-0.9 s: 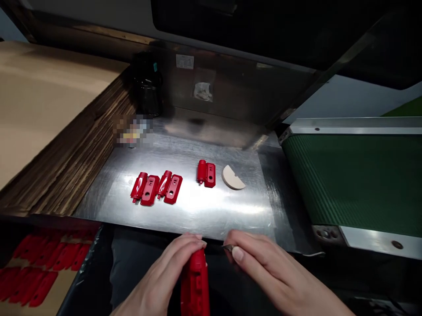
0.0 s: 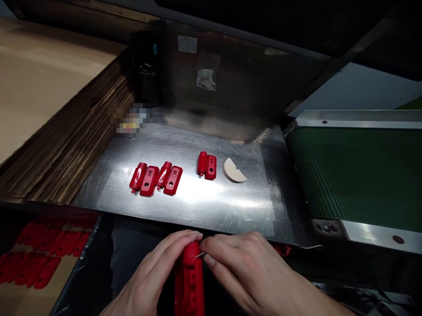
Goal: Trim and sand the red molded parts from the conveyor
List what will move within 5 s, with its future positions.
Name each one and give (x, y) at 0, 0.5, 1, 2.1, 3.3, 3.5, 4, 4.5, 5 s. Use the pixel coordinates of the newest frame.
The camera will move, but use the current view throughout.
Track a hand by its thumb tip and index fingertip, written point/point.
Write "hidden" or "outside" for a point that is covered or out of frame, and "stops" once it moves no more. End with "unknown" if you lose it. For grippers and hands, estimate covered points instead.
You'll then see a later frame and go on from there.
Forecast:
red molded plastic part: (189, 280) (190, 276) (190, 283) (190, 289) (181, 216) (181, 212) (172, 211) (171, 215) (168, 211)
slim metal utility knife: (204, 254) (203, 250) (203, 259) (206, 265) (247, 201) stops
beige half-round sanding pad: (233, 172) (233, 172) (233, 172) (233, 172) (240, 178) (213, 221) (205, 214) (202, 226) (203, 214)
left hand: outside/(189, 239) (195, 307)/(189, 234) (189, 310)/(192, 242) (192, 313)/(197, 245) (177, 228)/(163, 196) (187, 230)/(159, 197) (187, 232)/(150, 201) (184, 232)/(149, 201) (183, 232)/(147, 200)
right hand: (206, 257)/(219, 274) (207, 255)/(215, 272) (206, 265)/(216, 281) (206, 266)/(220, 282) (234, 179)/(235, 186) (208, 230)/(209, 234) (200, 225)/(201, 227) (197, 227)/(196, 226) (194, 228)/(193, 225)

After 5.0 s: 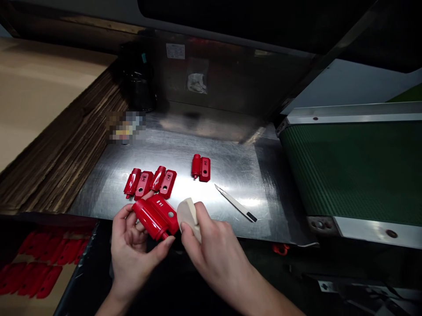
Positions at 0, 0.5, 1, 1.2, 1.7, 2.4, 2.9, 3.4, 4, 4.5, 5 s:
red molded plastic part: (156, 217) (161, 222) (188, 216) (189, 198) stops
red molded plastic part: (201, 168) (201, 168) (201, 168) (201, 168) (202, 167) (189, 243) (191, 273) (194, 277) (192, 279) (192, 288) (193, 288)
slim metal utility knife: (236, 203) (236, 203) (236, 203) (236, 203) (236, 203) (232, 201) (214, 246) (206, 248) (203, 250) (206, 259) (209, 261)
beige half-round sanding pad: (189, 219) (238, 171) (243, 174) stops
left hand: (173, 237)/(138, 207) (158, 233)/(147, 203) (184, 230)/(167, 200) (167, 221)/(160, 206) (184, 240)/(188, 238) (199, 269)/(181, 213) outside/(194, 230) outside/(198, 232) outside/(197, 233) outside/(203, 240) outside/(201, 241)
right hand: (184, 232)/(184, 230) (235, 169)/(239, 172) (194, 218)/(188, 230) (195, 208)/(199, 219) (207, 183)/(206, 155) (226, 198)/(227, 196) (212, 244)/(220, 264) (206, 247)/(213, 268) (204, 250)/(205, 267) (207, 261)/(217, 280) (208, 263)/(218, 280)

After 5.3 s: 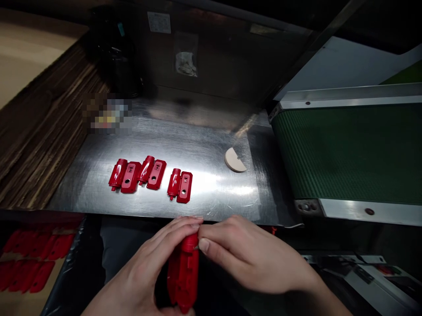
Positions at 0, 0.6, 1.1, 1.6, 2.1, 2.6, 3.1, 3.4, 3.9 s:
red molded plastic part: (183, 272) (181, 241) (160, 212) (159, 209) (155, 210) (153, 209) (152, 210) (149, 211) (154, 235)
slim metal utility knife: (199, 247) (234, 187) (243, 194) stops
beige half-round sanding pad: (234, 161) (234, 161) (232, 162) (191, 208) (183, 216) (181, 210) (177, 215) (176, 216) (221, 151)
left hand: (185, 299)/(193, 229) (187, 265)/(170, 210) (161, 217)/(149, 191) (165, 216)/(150, 193) (171, 222)/(142, 198) (170, 220)/(140, 198) (168, 223)/(138, 200) (165, 224)/(138, 200) (139, 248)/(143, 206)
right hand: (196, 245)/(210, 262) (229, 182)/(225, 181) (226, 165)/(231, 175) (190, 212)/(197, 221) (183, 219)/(183, 222) (180, 220)/(181, 220) (178, 223)/(179, 221) (181, 219)/(182, 216) (225, 150)/(225, 154)

